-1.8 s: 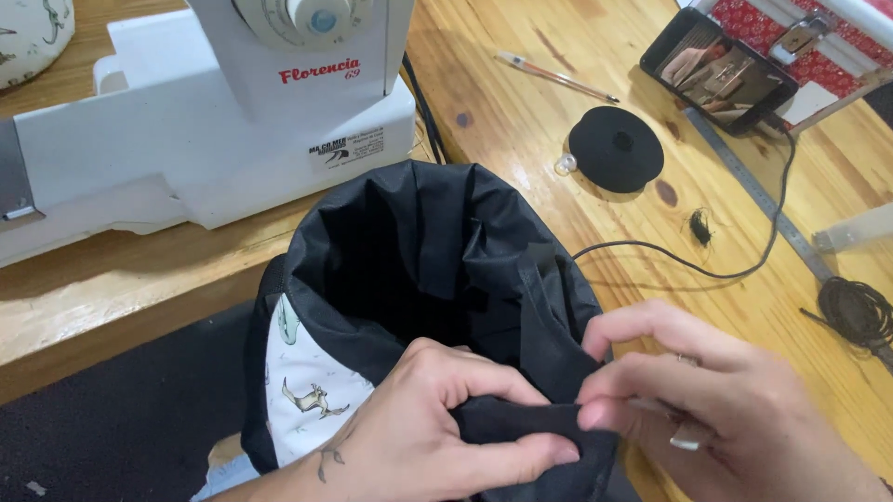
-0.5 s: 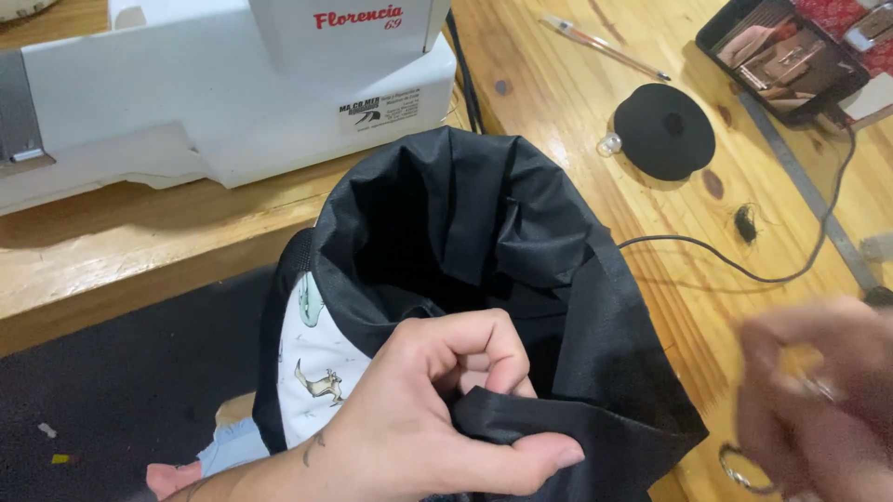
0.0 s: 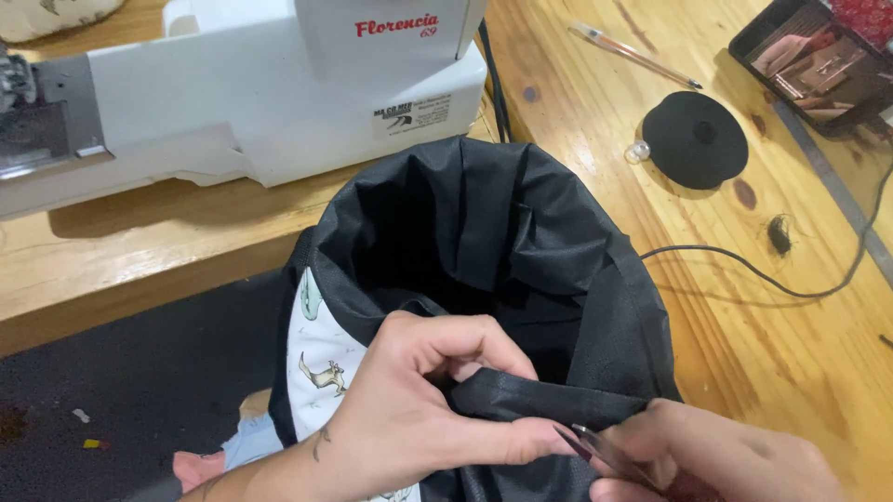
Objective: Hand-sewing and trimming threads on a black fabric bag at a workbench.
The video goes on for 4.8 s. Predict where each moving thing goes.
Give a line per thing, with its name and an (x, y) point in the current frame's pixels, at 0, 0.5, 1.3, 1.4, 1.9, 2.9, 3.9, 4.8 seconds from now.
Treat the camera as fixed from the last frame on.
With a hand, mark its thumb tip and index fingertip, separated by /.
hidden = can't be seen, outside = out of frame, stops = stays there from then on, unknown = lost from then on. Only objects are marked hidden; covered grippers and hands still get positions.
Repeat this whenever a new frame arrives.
black fabric bag with printed white panel: (474, 310) (480, 304) (483, 299) (484, 298) (482, 303) (481, 306) (483, 301) (473, 289)
metal thread snips: (621, 463) (607, 451) (606, 470) (606, 472) (611, 466) (605, 458) (615, 419) (674, 429)
left hand: (567, 444)/(525, 410) (560, 466)/(524, 412) (553, 434)/(504, 394) (553, 433)/(504, 387) (550, 430)/(548, 385) (558, 418)/(559, 377) (564, 412)/(561, 382) (555, 416)/(538, 359)
right hand: (597, 489)/(639, 495) (575, 469)/(651, 482) (577, 474)/outside (578, 481)/outside (580, 485)/outside (580, 465)/(610, 477) (597, 427)/(600, 423) (676, 435)/(700, 434)

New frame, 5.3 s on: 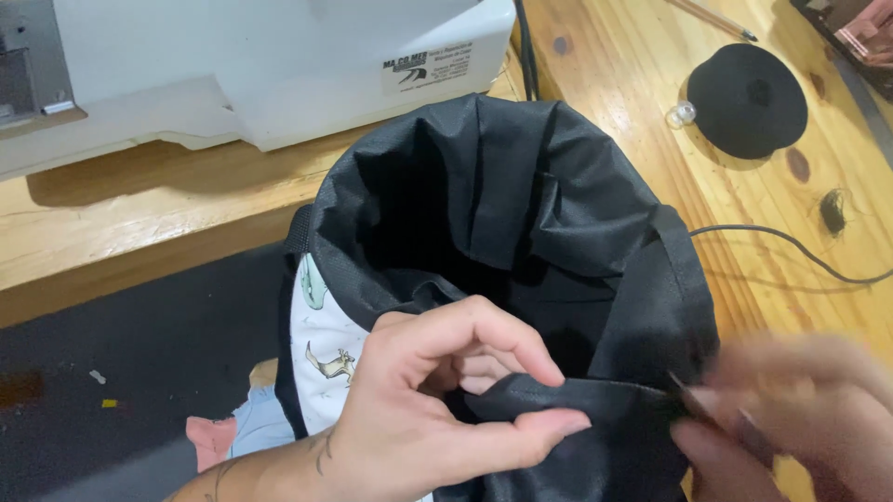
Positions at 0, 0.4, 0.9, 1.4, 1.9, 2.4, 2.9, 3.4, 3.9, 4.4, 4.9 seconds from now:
black fabric bag with printed white panel: (500, 282) (497, 278) (504, 288) (504, 287) (502, 286) (504, 272) (517, 267) (532, 284) (541, 298) (536, 291) (553, 273)
metal thread snips: (739, 427) (645, 470) (630, 459) (628, 459) (626, 460) (661, 424) (736, 447) (701, 473) (768, 493) (687, 467) outside
left hand: (580, 422)/(548, 382) (579, 412)/(551, 349) (579, 413)/(574, 344) (585, 411)/(570, 328) (582, 409)/(569, 331) (590, 432)/(580, 285) (597, 432)/(587, 291) (606, 412)/(609, 334) (634, 462)/(623, 428) (645, 441)/(632, 427) (590, 355)/(583, 348)
right hand: (678, 430)/(726, 449) (662, 416)/(667, 419) (609, 466)/(638, 485) (606, 443)/(632, 477) (611, 447)/(619, 463) (608, 457)/(613, 440) (605, 458)/(640, 419) (664, 372)/(667, 387) (720, 495)/(652, 475) (697, 430)/(624, 432) (816, 299)/(782, 317)

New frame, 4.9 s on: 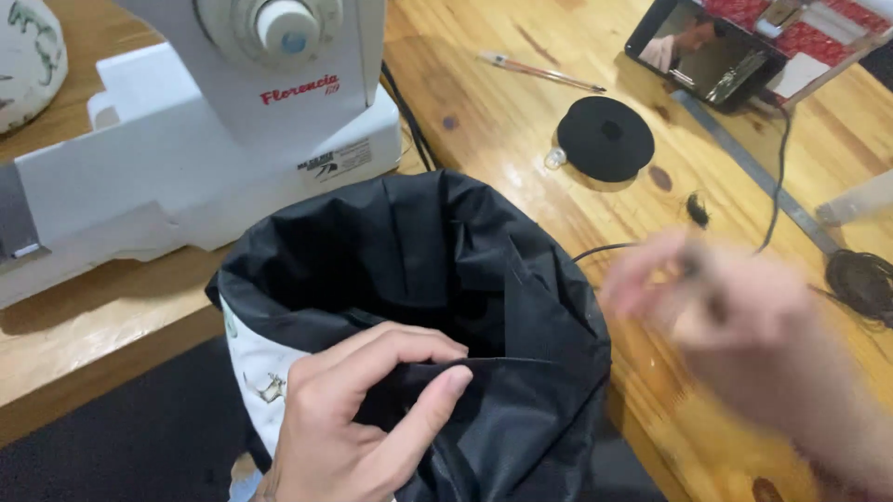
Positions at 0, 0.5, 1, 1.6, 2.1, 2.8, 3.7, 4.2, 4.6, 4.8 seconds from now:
black fabric bag with printed white panel: (426, 318) (426, 311) (416, 319) (417, 339) (421, 338) (413, 344) (421, 351) (423, 344) (429, 344) (432, 349)
metal thread snips: (702, 276) (744, 161) (649, 372) (601, 408) (611, 423) (677, 455) outside (600, 478) (647, 483) (622, 497)
left hand: (463, 374)/(459, 371) (442, 373)/(451, 345) (446, 378)/(453, 358) (459, 406)/(459, 421) (439, 420)/(452, 427) (428, 442)/(448, 459) (475, 456)/(458, 492) (501, 433)/(481, 459) (509, 452)/(492, 477) (511, 455)/(496, 479)
right hand: (634, 296)/(624, 314) (708, 180)/(708, 193) (559, 360)/(553, 318) (528, 428)/(520, 425) (548, 421)/(510, 427) (562, 416)/(583, 424) (528, 457)/(523, 437) (542, 449)/(537, 437) (539, 483)/(540, 430) (556, 455)/(548, 436)

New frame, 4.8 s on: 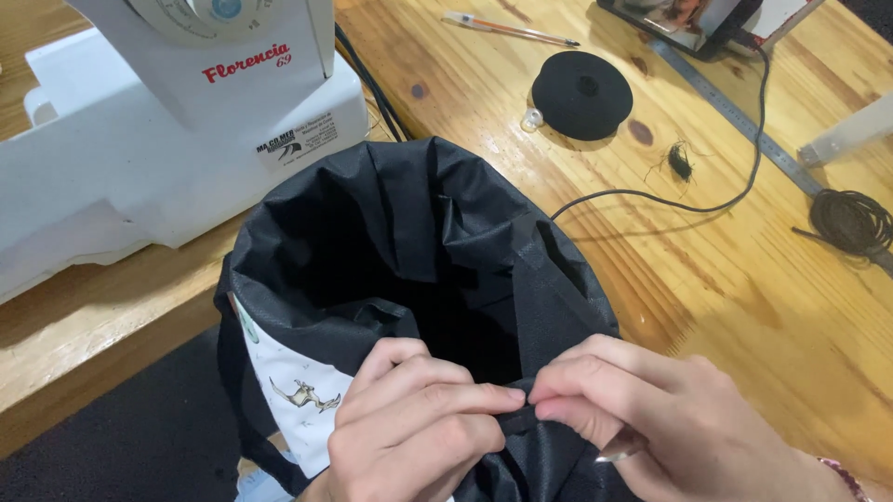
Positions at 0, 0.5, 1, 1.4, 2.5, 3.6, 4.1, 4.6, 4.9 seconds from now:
black fabric bag with printed white panel: (416, 318) (426, 323) (424, 326) (418, 331) (414, 341) (407, 337) (412, 338) (415, 332) (408, 335)
metal thread snips: (618, 448) (621, 442) (650, 430) (647, 424) (604, 478) (590, 453) (739, 393) (696, 429) (662, 458)
left hand: (501, 417)/(489, 442) (518, 427)/(508, 443) (505, 425)/(513, 431) (492, 420)/(477, 403) (474, 464)/(480, 482) (453, 458)/(485, 463) (442, 451)/(480, 447) (465, 463)/(493, 458) (424, 442)/(447, 421)
right hand: (550, 412)/(541, 394) (578, 396)/(573, 412) (581, 422)/(579, 444) (552, 435)/(545, 394) (589, 391)/(574, 363) (567, 478)/(563, 480) (715, 393)/(733, 467) (532, 438)/(537, 439) (553, 409)/(556, 415)

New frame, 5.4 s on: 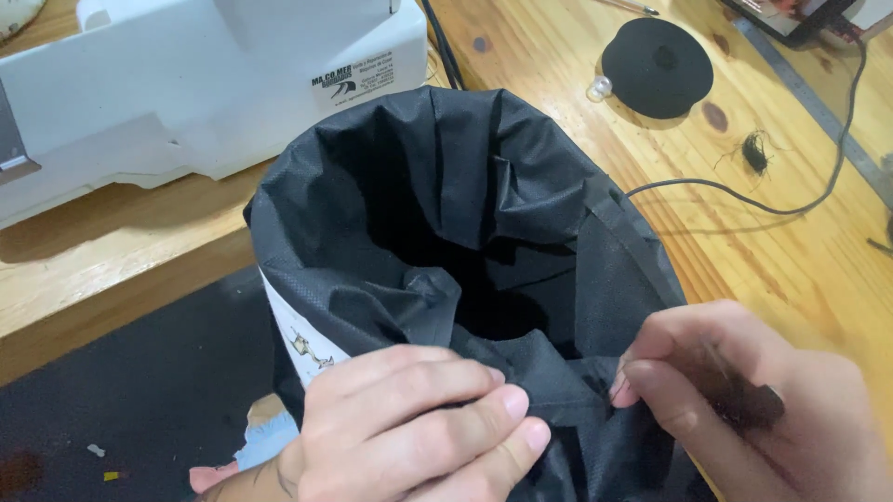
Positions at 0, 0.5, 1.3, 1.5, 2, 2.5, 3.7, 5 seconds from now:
black fabric bag with printed white panel: (467, 286) (467, 287) (474, 279) (474, 277) (483, 280) stops
metal thread snips: (739, 390) (613, 472) (637, 457) (636, 467) (629, 463) (628, 462) (628, 480) (627, 478)
left hand: (548, 424)/(540, 439) (548, 421)/(527, 439) (535, 420)/(538, 435) (535, 425)/(543, 432) (520, 420)/(538, 427) (521, 422)/(544, 427) (510, 429)/(535, 438) (497, 425)/(538, 442)
right hand: (648, 365)/(640, 370) (658, 470)/(671, 461) (630, 464)/(613, 475) (648, 479)/(631, 483) (612, 459)/outside (615, 452)/(635, 490) (614, 471)/outside (607, 465)/outside

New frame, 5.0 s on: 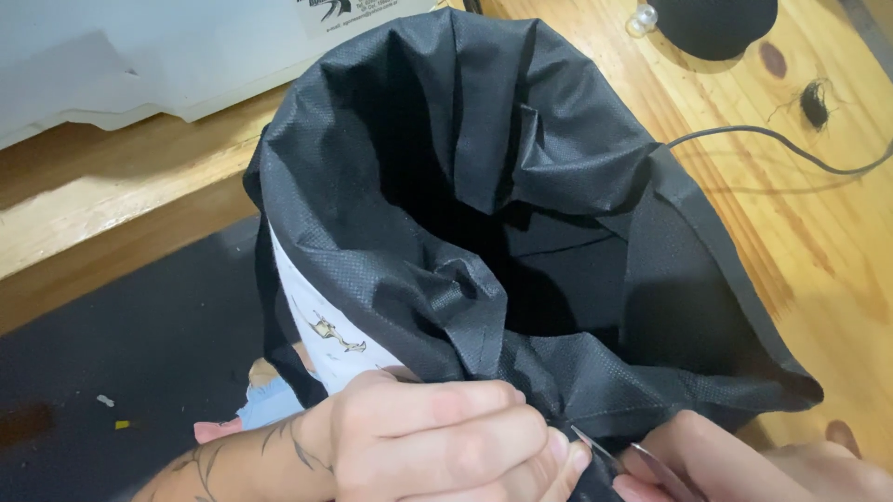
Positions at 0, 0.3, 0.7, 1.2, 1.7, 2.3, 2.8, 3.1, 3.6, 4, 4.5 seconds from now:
black fabric bag with printed white panel: (502, 258) (503, 254) (499, 273) (495, 279) (502, 282) (541, 313) (608, 268) (579, 218) (526, 189) (523, 183) (559, 175)
metal thread snips: (647, 471) (643, 451) (670, 450) (722, 448) (812, 446) outside outside outside (756, 293) (798, 301) outside
left hand: (508, 412)/(553, 434) (495, 404)/(552, 424) (564, 465)/(550, 460) (510, 475)/(545, 441) outside/(537, 449) (579, 430)/(563, 413) (648, 310)/(671, 280) (620, 290)/(638, 261) (673, 329)/(688, 178) (662, 317)/(669, 189) (691, 323)/(689, 212)
right hand: (627, 458)/outside (620, 463)/(638, 445) (731, 467)/(719, 461) (720, 468)/(710, 350) (665, 432)/(667, 425) outside/(892, 172) (876, 74)/(859, 80) outside/(882, 150) (654, 281)/(662, 341) (644, 316)/(655, 291) (723, 248)/(714, 276)

